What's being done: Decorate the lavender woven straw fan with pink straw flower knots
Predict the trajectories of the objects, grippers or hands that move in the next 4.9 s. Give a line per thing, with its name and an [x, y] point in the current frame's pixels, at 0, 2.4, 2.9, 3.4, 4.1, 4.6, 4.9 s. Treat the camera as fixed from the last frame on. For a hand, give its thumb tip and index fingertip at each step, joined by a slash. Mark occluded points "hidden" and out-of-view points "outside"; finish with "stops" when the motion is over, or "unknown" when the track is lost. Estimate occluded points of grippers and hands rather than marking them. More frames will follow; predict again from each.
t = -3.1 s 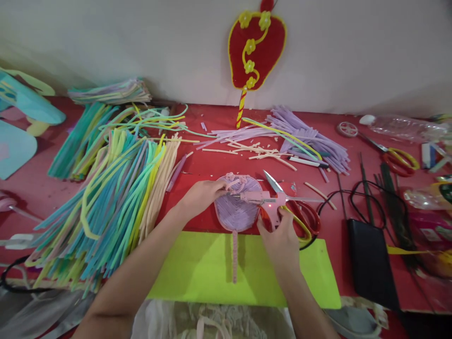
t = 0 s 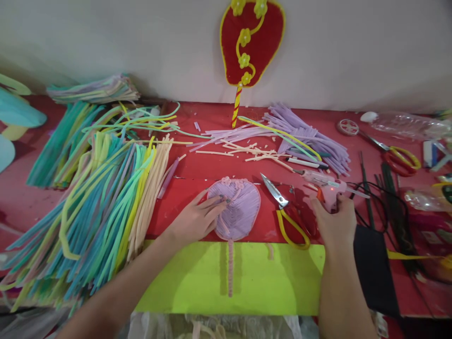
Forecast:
pink hot glue gun: [328, 188] hidden hidden [319, 188] [319, 189] [333, 184] [318, 174]
left hand: [215, 216]/[227, 208] [201, 220]/[201, 207] [190, 231]/[209, 220] [250, 260]/[235, 218] [245, 246]/[232, 213] [243, 241]/[233, 212] [236, 237]/[231, 216]

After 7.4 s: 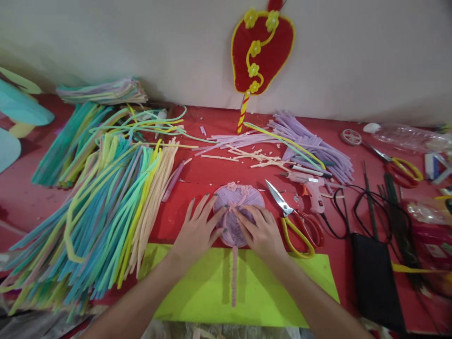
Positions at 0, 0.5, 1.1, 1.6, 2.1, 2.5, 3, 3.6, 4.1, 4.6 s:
left hand: [222, 227]/[226, 209] [223, 229]/[226, 209] [225, 236]/[231, 229] [226, 239]/[234, 232] [226, 244]/[236, 233] [234, 249]/[239, 233] [237, 251]/[239, 231] [236, 252]/[239, 232] stops
right hand: [244, 222]/[234, 209] [245, 223]/[236, 208] [246, 236]/[240, 233] [250, 231]/[247, 232] [248, 229]/[246, 231] [255, 230]/[248, 229] [253, 246]/[245, 230] [251, 247]/[243, 229] [289, 226]/[293, 212] [287, 220]/[287, 212]

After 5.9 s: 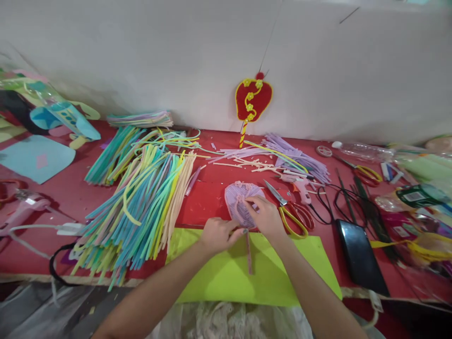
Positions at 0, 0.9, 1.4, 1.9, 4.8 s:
left hand: [245, 230]/[239, 229] [156, 178]/[140, 171] [184, 190]/[170, 180] [187, 192]/[173, 181] [229, 174]/[230, 179]
right hand: [246, 203]/[243, 202] [214, 204]/[213, 205] [193, 182]/[189, 181] [171, 159]/[169, 154] [297, 154]/[301, 156]

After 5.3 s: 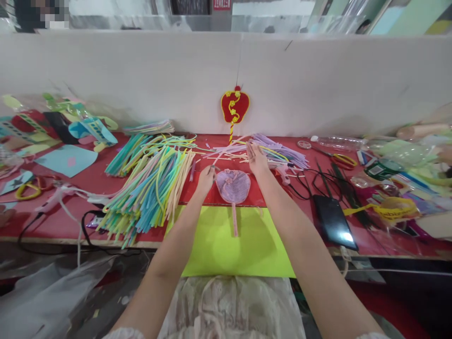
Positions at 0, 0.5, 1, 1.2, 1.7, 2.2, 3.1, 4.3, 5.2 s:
long pink pipe cleaner: [227, 149] [271, 179] [267, 173] [268, 174] [276, 175] [279, 175] [278, 171] [260, 166] [269, 161]
left hand: [214, 168]/[219, 172] [237, 188]/[237, 194] [236, 186]/[236, 183] [233, 185]/[234, 181] [228, 181]/[227, 180] [228, 184]/[225, 185] [227, 184]/[225, 184] [230, 186]/[230, 183] [228, 184]/[226, 185]
right hand: [253, 145]/[254, 145] [241, 182]/[239, 183] [250, 176]/[247, 181] [251, 176]/[248, 182] [255, 174]/[252, 180] [252, 173]/[249, 179] [251, 173]/[250, 178] [245, 175]/[245, 183] [238, 181]/[239, 181]

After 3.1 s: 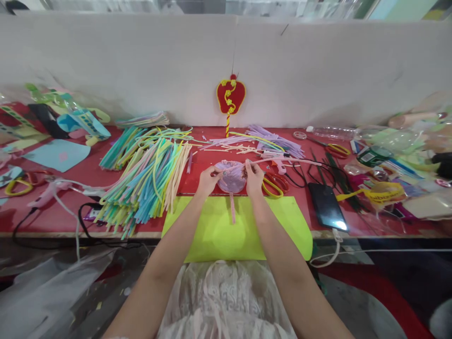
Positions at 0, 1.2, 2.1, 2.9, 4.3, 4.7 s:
long pink pipe cleaner: [273, 159] [257, 155] [265, 149] [251, 152] [260, 147] [261, 148]
right hand: [248, 161]/[246, 167] [242, 164]/[242, 173] [235, 169]/[236, 170] stops

